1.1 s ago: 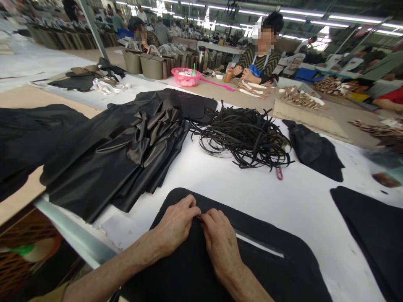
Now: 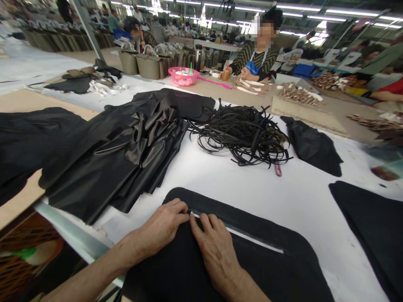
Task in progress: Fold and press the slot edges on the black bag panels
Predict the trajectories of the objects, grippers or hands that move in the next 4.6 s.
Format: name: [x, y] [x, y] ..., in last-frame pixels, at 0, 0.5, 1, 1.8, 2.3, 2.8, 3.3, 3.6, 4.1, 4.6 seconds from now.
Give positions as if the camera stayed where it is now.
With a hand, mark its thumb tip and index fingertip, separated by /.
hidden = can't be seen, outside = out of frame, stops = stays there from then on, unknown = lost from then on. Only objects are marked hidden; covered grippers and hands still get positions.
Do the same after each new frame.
left hand: [182, 218]/[190, 225] [177, 228]/[198, 219] [171, 223]/[189, 218] [186, 216]/[196, 216] [194, 210]/[199, 217] [195, 209]/[200, 213] [197, 207]/[199, 214] [196, 205]/[199, 213] [195, 204]/[197, 213] [194, 207]/[199, 206]
right hand: [204, 233]/[191, 215] [210, 238]/[200, 222] [224, 246]/[211, 233] [207, 220]/[202, 220] [210, 215]/[206, 219] [214, 219]/[211, 221] [229, 221]/[225, 226] [230, 219]/[226, 225] [231, 217]/[227, 222] [231, 215]/[227, 220]

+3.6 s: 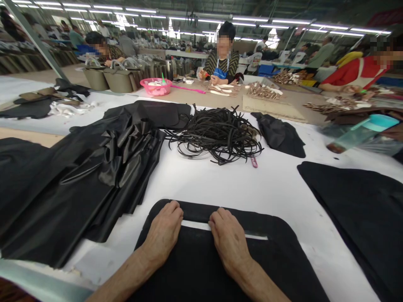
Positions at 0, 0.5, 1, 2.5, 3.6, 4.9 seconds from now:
black bag panel with slot: [212, 256] [214, 257] [214, 257] [218, 260] [220, 260] [232, 257]
left hand: [180, 215]/[184, 222] [178, 214]/[182, 222] [178, 217]/[184, 214] [189, 235]/[206, 222] [206, 238]/[223, 223] [225, 242]/[238, 227]
right hand: [215, 220]/[212, 227] [215, 218]/[213, 224] [215, 215]/[213, 222] [225, 227]/[219, 218] [241, 220]/[239, 224] [262, 224]/[261, 229]

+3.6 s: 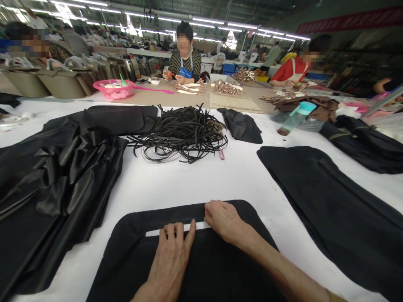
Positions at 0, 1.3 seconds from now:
black bag panel with slot: [192, 258] [204, 250]
left hand: [178, 241]/[194, 221] [197, 239]/[208, 220]
right hand: [209, 213]/[209, 217] [229, 211]/[229, 215]

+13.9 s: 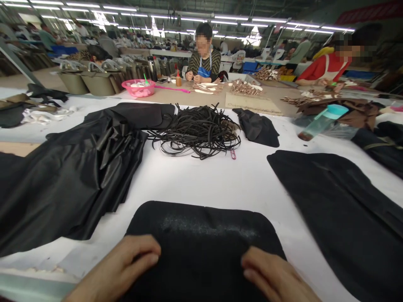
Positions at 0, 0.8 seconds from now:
black bag panel with slot: [201, 256] [195, 261]
left hand: [158, 239]/[160, 247] [174, 202]/[172, 210]
right hand: [241, 254]/[234, 256] [204, 199]/[207, 205]

